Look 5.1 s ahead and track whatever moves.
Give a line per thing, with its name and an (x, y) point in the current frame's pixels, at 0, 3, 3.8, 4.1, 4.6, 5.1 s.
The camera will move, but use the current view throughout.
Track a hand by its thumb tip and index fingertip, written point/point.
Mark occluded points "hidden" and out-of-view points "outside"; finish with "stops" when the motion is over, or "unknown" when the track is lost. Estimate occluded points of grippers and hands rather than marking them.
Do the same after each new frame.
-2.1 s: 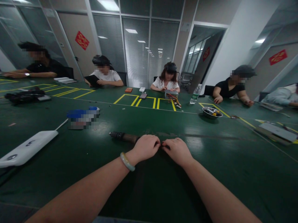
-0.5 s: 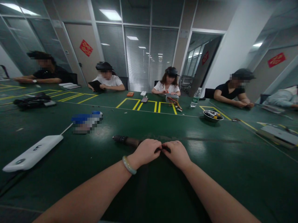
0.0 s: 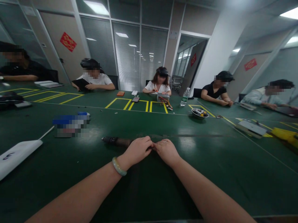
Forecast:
black corded electric screwdriver: (128, 143) (228, 148) stops
left hand: (151, 149)/(152, 147) (153, 161)/(159, 151) (153, 161)/(160, 149) unknown
right hand: (154, 147)/(153, 147) (143, 160)/(142, 140) (265, 165)/(274, 164) (257, 157)/(256, 163) (249, 153)/(248, 158) (249, 152)/(248, 157)

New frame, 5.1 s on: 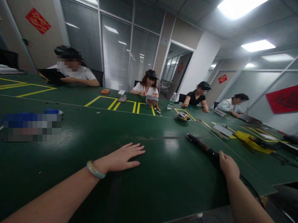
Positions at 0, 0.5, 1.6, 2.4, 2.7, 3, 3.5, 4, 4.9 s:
black corded electric screwdriver: (206, 148) (205, 148) (112, 147) (114, 148) (111, 148) (112, 148) stops
left hand: (138, 164)/(146, 151) (138, 165)/(146, 151) (136, 153)/(141, 136) (139, 155)/(141, 143) (133, 154)/(136, 144) (137, 153)/(140, 148) stops
right hand: (221, 151)/(219, 155) (219, 151)/(218, 158) (137, 142)/(136, 140) (163, 141)/(160, 141) (154, 138)/(155, 139) (149, 145)/(148, 143) (155, 146)/(154, 147) (152, 150)/(151, 149) (147, 145)/(146, 144)

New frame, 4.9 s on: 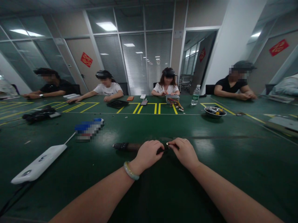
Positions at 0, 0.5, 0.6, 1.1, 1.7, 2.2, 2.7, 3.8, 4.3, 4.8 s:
right hand: (171, 146)/(170, 145) (169, 151)/(167, 152) (169, 152)/(167, 152) (168, 153)/(167, 153) (169, 152)/(167, 153) (169, 153)/(167, 154) (169, 151)/(168, 152) stops

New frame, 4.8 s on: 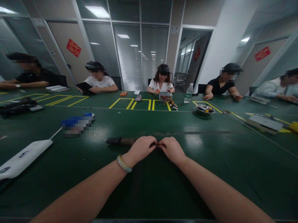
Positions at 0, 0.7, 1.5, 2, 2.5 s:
right hand: (159, 145)/(159, 146) (160, 143)/(159, 145) (161, 144)/(159, 146) (159, 144)/(157, 145) (160, 143)/(157, 139)

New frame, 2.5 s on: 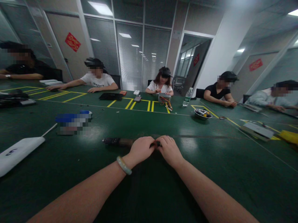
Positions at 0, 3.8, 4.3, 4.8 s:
black corded electric screwdriver: (130, 143) (244, 152) stops

